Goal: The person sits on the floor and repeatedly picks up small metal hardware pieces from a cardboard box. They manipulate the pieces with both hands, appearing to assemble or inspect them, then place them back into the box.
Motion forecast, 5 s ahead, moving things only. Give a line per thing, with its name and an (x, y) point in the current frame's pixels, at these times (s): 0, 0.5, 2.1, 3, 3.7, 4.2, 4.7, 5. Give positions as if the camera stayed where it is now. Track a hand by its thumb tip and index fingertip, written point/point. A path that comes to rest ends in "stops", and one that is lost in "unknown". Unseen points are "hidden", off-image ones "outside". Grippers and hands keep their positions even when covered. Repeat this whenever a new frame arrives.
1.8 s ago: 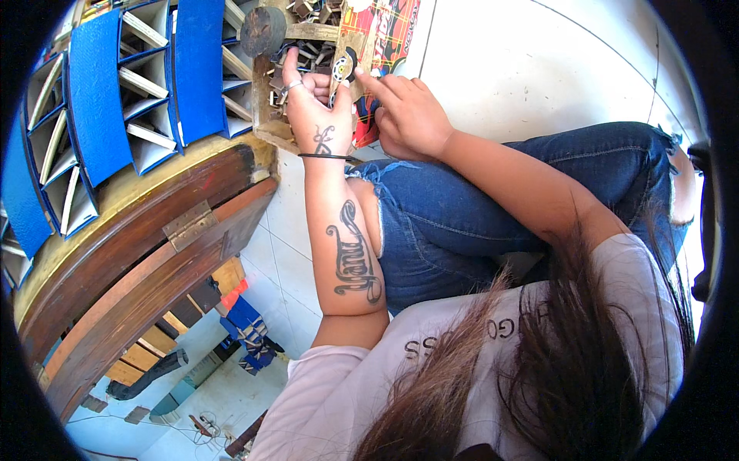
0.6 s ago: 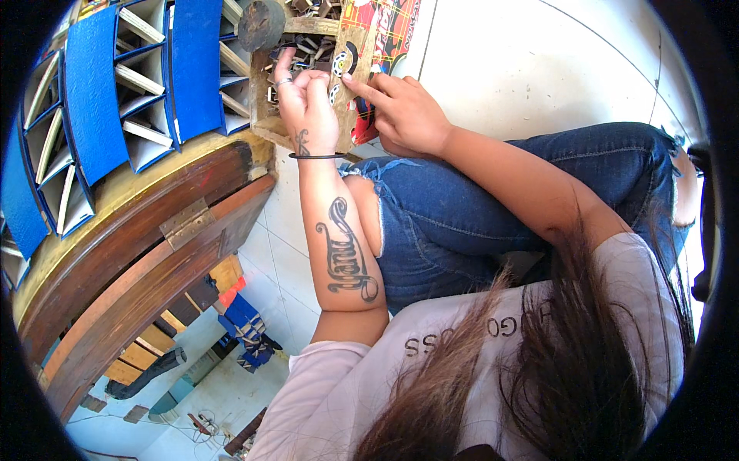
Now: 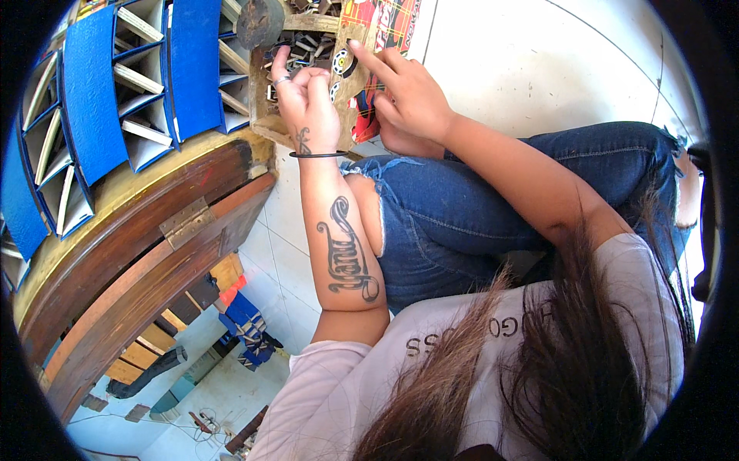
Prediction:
left hand: (319, 72)/(286, 48) (312, 68)/(285, 53) (351, 104)/(343, 90) (311, 108)/(301, 107) (352, 114)/(332, 107) (351, 111)/(335, 112) stops
right hand: (385, 93)/(355, 46) (388, 73)/(366, 28) (368, 101)/(356, 91) (370, 92)/(372, 75) (360, 93)/(366, 71) stops

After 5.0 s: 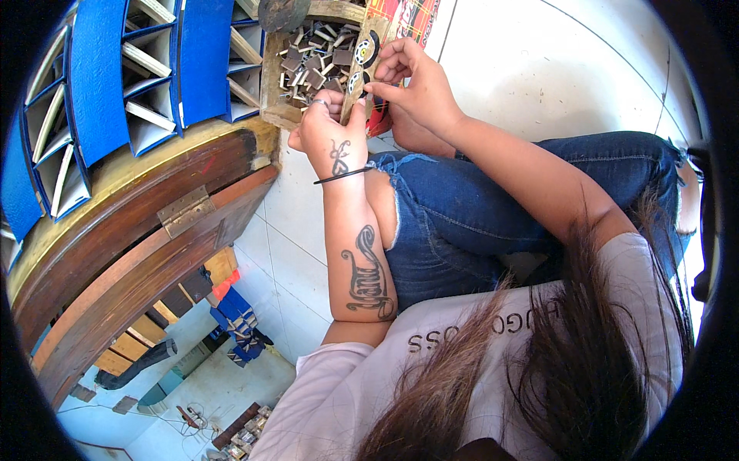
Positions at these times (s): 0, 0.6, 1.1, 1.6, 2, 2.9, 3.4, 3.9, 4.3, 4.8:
left hand: (363, 99)/(347, 104) (370, 92)/(347, 101) (369, 82)/(344, 96) (369, 76)/(345, 93) (361, 98)/(348, 104) (360, 95)/(345, 102) (368, 88)/(349, 98) (355, 102)/(344, 100) (363, 93)/(347, 98) (358, 91)/(343, 98)
right hand: (371, 85)/(383, 62) (385, 77)/(389, 74) (396, 66)/(400, 66) (396, 67)/(400, 67) (406, 58)/(410, 59) (398, 114)/(368, 75) (397, 106)/(371, 67) (405, 102)/(382, 63) (402, 99)/(379, 57) (399, 96)/(374, 54)

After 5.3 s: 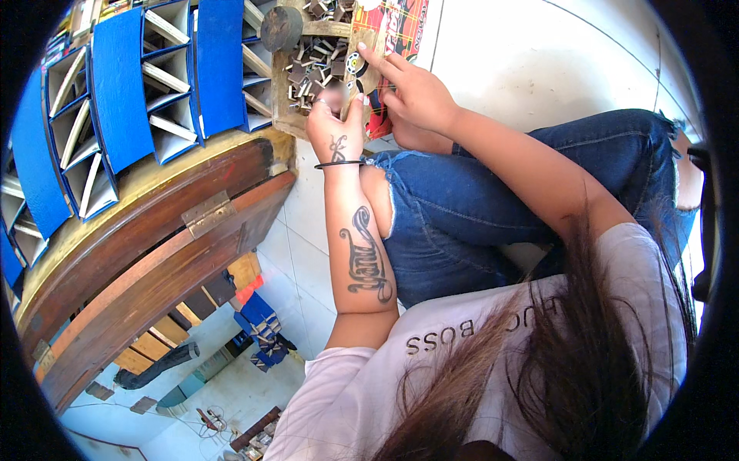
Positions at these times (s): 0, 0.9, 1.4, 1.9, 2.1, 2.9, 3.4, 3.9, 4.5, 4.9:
wooden strip with wheel decals: (352, 76) (356, 74) (363, 62) (364, 63) (364, 63) (363, 66) hidden hidden hidden hidden
left hand: (360, 95)/(347, 104) (362, 94)/(350, 102) (366, 89)/(354, 95) (368, 89)/(356, 92) (367, 89)/(356, 93) (365, 89)/(355, 90) (350, 108)/(346, 101) (351, 102)/(347, 99) (348, 101)/(338, 100) (372, 71)/(349, 68)
right hand: (391, 91)/(362, 48) (373, 124)/(363, 78) (398, 95)/(391, 54) (399, 108)/(378, 57) (400, 100)/(377, 49) (395, 107)/(373, 70) (370, 100)/(363, 53) (394, 70)/(393, 27) (560, 139)/(536, 92) (608, 162)/(610, 77)

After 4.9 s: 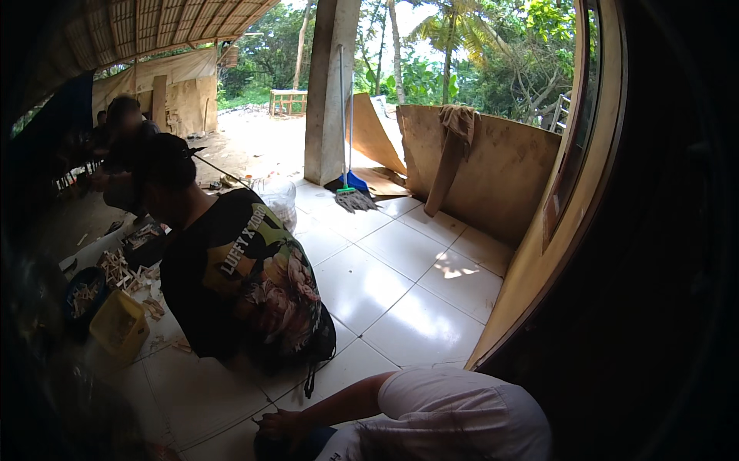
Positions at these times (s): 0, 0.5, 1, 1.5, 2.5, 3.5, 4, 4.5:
right hand: (297, 453)/(258, 431) (297, 456)/(260, 432) (286, 448)/(269, 428) (285, 438)/(269, 426) (282, 436)/(269, 423) stops

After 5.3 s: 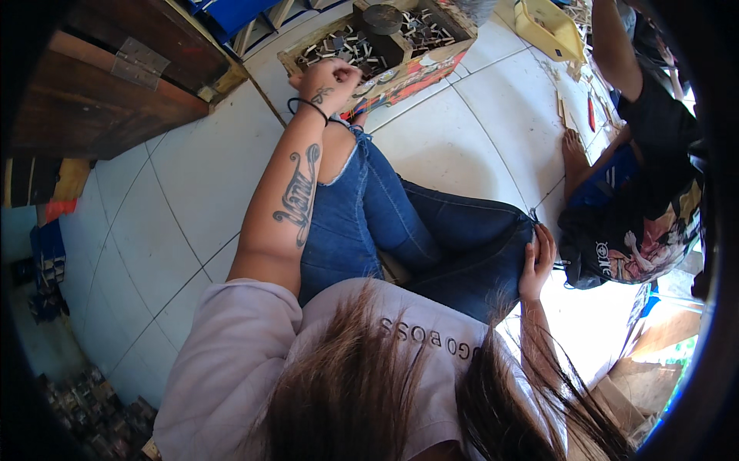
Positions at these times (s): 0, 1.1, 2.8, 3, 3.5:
left hand: (356, 75)/(351, 76) (337, 86)/(337, 63) (391, 86)/(373, 73) (406, 86)/(381, 79) (372, 68)/(366, 62)
right hand: (530, 244)/(537, 228) (527, 250)/(536, 234) (528, 257)/(536, 240) stops

